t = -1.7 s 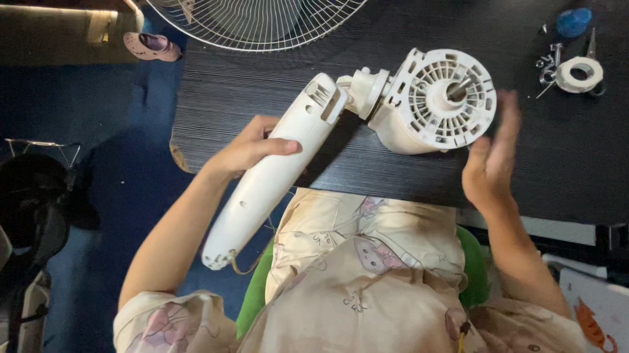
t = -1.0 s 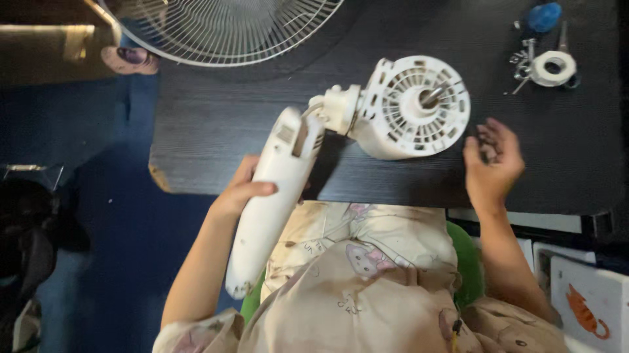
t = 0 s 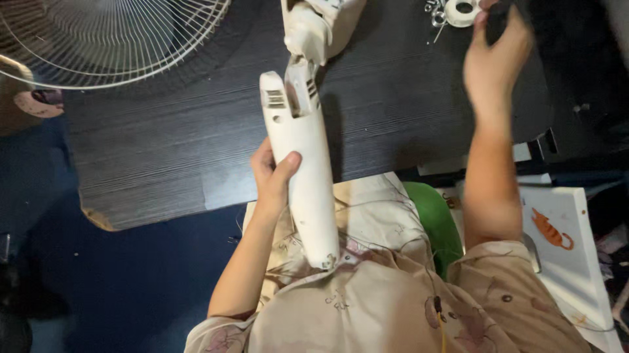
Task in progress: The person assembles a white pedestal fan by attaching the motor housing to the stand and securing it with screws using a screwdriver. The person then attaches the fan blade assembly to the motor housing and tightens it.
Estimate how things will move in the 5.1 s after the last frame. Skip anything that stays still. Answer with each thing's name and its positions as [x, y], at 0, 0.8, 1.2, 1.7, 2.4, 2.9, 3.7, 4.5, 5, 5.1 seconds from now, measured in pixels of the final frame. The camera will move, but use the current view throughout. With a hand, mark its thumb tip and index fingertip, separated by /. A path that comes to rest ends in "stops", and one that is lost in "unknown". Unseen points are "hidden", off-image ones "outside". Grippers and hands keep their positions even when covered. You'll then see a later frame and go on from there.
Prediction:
white fan stand column: [305, 172] [325, 171] stops
white fan motor housing: [326, 14] outside stops
black-handled screwdriver: [496, 22] outside [439, 52] [372, 124] [414, 138] [404, 149] [384, 128] [376, 133] [373, 127] [371, 125]
small silver screw: hidden hidden [401, 55] [339, 118] [343, 126] [340, 116] hidden hidden hidden hidden
left hand: [299, 155]/[294, 126] [321, 156]/[286, 118] [320, 157]/[298, 114] [316, 162]/[302, 120] [317, 162]/[312, 128] [319, 162]/[317, 132] stops
right hand: [479, 17]/[482, 12] outside [411, 60]/[414, 60] [340, 123]/[346, 117] [422, 148]/[449, 130] [413, 161]/[438, 147] [398, 165]/[405, 147] [380, 170]/[381, 159] [396, 154]/[391, 138] [387, 151]/[384, 141]

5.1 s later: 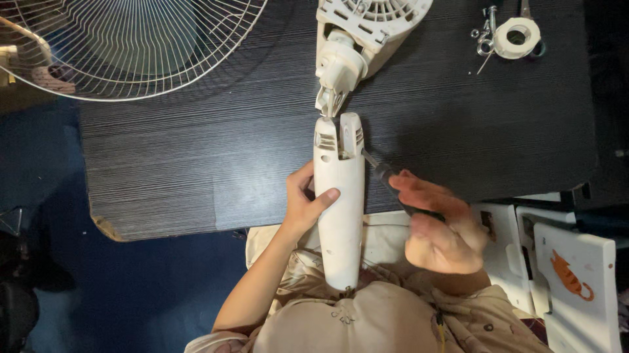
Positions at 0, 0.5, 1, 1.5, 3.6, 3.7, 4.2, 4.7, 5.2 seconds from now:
black-handled screwdriver: [399, 186] [400, 191] [399, 185] [407, 177] [525, 7] [511, 12] [500, 9] [463, 84] [355, 160]
small silver screw: hidden hidden hidden hidden hidden hidden hidden [421, 83] [331, 150]
left hand: [337, 189]/[338, 162] [337, 189]/[338, 162] [337, 189]/[339, 161] [336, 188]/[336, 162] [339, 185]/[340, 160] [340, 186]/[340, 161] [341, 186]/[342, 161] [344, 179]/[341, 151] [343, 180]/[343, 153]
right hand: [413, 216]/[410, 206] [388, 214]/[417, 200] [389, 209]/[414, 203] [393, 186]/[448, 182] [512, 11]/[520, 9] [497, 19]/[499, 12] [488, 22]/[494, 16] [428, 85]/[429, 81] [357, 156]/[334, 149]

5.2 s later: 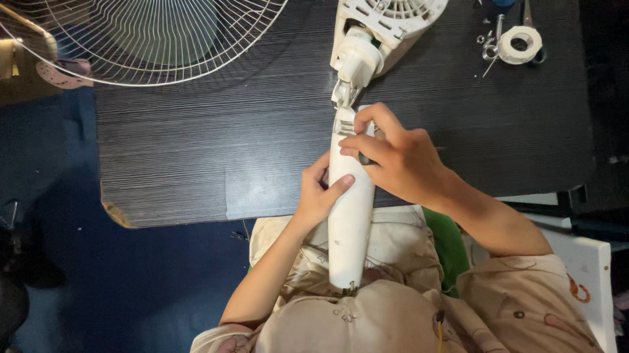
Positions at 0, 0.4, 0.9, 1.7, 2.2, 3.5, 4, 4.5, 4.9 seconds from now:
black-handled screwdriver: [366, 157] [404, 155] [427, 165] [399, 178] [399, 185] [388, 175] [369, 180] [376, 177] [371, 174]
left hand: [351, 178]/[350, 152] [352, 179]/[350, 152] [350, 179]/[331, 136] [352, 180]/[327, 139] [352, 182]/[328, 139] [356, 183]/[335, 141] [349, 180]/[327, 140] stops
right hand: [367, 153]/[346, 145] [370, 149]/[377, 137] [419, 176]/[438, 159] [412, 206]/[429, 190] [411, 215]/[425, 200] [378, 200]/[399, 165] [374, 211]/[375, 201] [366, 210]/[372, 205] [381, 187]/[377, 175]

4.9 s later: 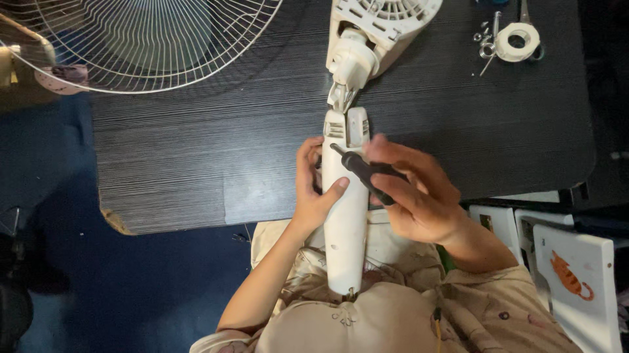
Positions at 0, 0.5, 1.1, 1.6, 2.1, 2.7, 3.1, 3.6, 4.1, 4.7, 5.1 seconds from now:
black-handled screwdriver: [367, 175] [367, 171] [372, 164] [367, 165] [372, 160] [359, 166] [354, 156] [606, 96] [508, 76] [528, 30] [544, 27]
right hand: [378, 187]/[372, 176] [365, 181]/[377, 173] [370, 176]/[370, 177] [356, 193]/[364, 184] [351, 189]/[366, 172] [351, 181]/[362, 164] [350, 197]/[355, 175] [567, 69]/[578, 68] [492, 69]/[506, 80] [513, 33]/[507, 24] [524, 34]/[526, 21]

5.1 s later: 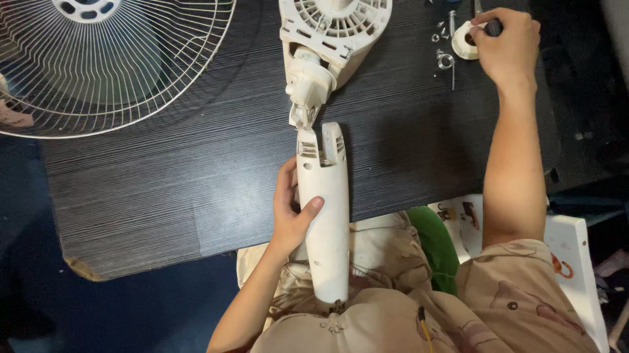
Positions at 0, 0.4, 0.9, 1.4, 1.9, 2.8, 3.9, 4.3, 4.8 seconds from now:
white fan motor housing: [333, 26] [333, 26] [333, 26] [325, 59] hidden hidden hidden hidden hidden
black-handled screwdriver: [493, 27] [486, 35] outside [412, 189] [385, 249] [425, 259] [395, 273] [383, 288] [385, 287]
small silver screw: hidden hidden hidden [374, 177] [351, 246] [344, 244] [346, 257] hidden hidden
left hand: [321, 198]/[302, 156] [320, 198]/[303, 157] [323, 196]/[313, 163] [312, 179]/[310, 154] [301, 175]/[310, 161] [298, 178]/[304, 159] stops
right hand: [476, 36]/[476, 23] [461, 43]/[481, 35] outside [385, 183]/[386, 177] [359, 252]/[359, 246] [431, 238]/[422, 247] [428, 299]/[418, 280] [410, 329]/[401, 306] [412, 332]/[404, 306]

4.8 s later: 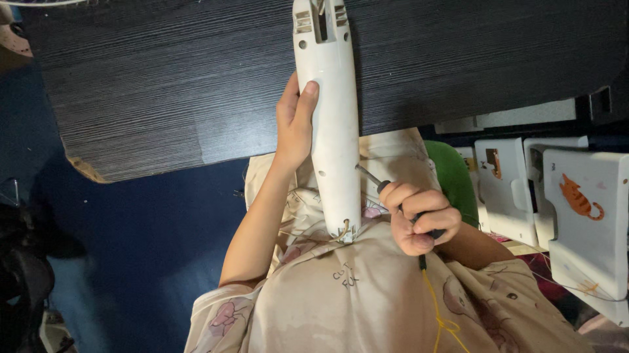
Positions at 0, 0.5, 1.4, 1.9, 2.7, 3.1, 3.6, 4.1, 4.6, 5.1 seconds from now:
black-handled screwdriver: [399, 201] [394, 199] [382, 203] [380, 204] [387, 194] [385, 195] [379, 201] [385, 199] [389, 205] [384, 207]
right hand: [425, 245]/[418, 223] [428, 243]/[412, 221] [372, 240]/[377, 235] [384, 241]/[384, 237] [388, 210]/[385, 212] [391, 208]/[385, 214] [384, 225]/[382, 222] [367, 223]/[391, 205] [380, 222]/[388, 213] [382, 227]/[395, 216]

